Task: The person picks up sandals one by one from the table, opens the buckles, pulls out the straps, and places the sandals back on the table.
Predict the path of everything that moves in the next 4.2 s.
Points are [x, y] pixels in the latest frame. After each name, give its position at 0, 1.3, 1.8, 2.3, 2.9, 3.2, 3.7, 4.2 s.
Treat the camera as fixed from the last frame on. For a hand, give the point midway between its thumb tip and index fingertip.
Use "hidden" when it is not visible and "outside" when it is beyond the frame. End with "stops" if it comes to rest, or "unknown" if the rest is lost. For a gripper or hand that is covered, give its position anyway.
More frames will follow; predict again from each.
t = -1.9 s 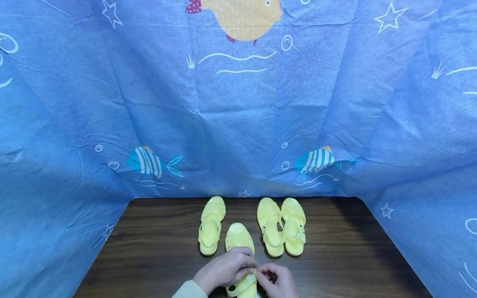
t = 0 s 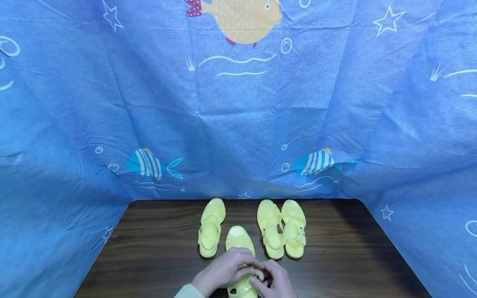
left hand: [258, 272] [249, 272] [250, 271] [251, 271] [248, 269] [244, 265] [253, 272] [247, 270]

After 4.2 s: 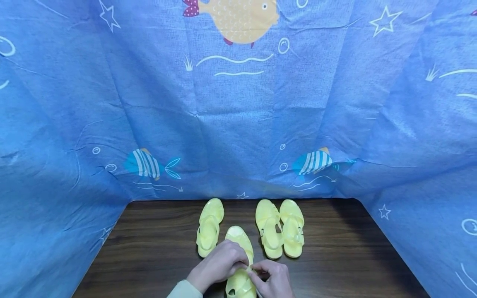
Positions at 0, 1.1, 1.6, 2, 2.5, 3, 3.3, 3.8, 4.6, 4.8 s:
yellow sandal: [240, 265] [240, 265] [241, 264] [240, 265] [240, 264] [240, 265] [240, 264] [240, 264] [238, 248] [239, 242]
left hand: [246, 270] [247, 268] [237, 259] [247, 278] [250, 278] [238, 272] [232, 275] [231, 277] [233, 266] [232, 260]
right hand: [250, 273] [250, 274] [251, 273] [252, 273] [251, 270] [253, 271] [254, 273] [250, 281] [240, 268] [240, 261]

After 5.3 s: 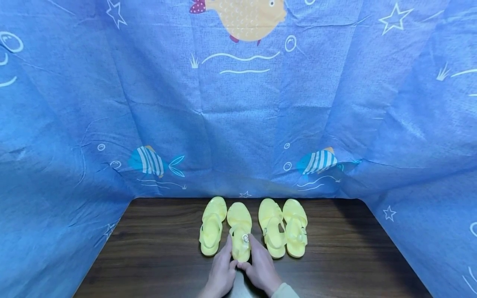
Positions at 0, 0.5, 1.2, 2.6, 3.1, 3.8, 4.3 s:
left hand: [233, 250] [231, 247] [230, 242] [259, 257] [265, 248] [270, 247] [269, 249]
right hand: [243, 250] [242, 248] [241, 243] [279, 262] [281, 258] [280, 259] [276, 262]

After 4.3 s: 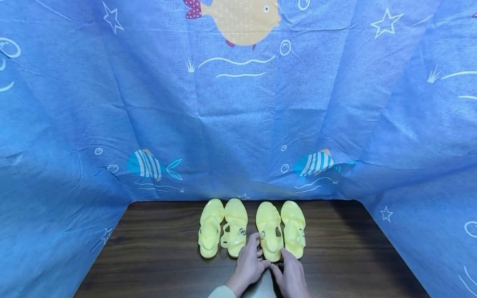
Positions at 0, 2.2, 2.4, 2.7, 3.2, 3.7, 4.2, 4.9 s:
yellow sandal: [270, 231] [265, 259] stops
left hand: [267, 251] [260, 283] [256, 279] [257, 271] [256, 277] stops

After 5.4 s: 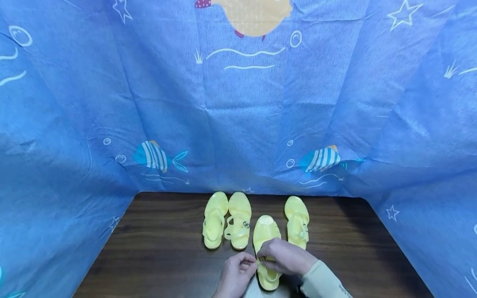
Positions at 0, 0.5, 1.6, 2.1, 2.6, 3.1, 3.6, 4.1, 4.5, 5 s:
right hand: [262, 267] [261, 266] [259, 265] [257, 265] [256, 264] [256, 265] [257, 266] [256, 263] [256, 260] [259, 257]

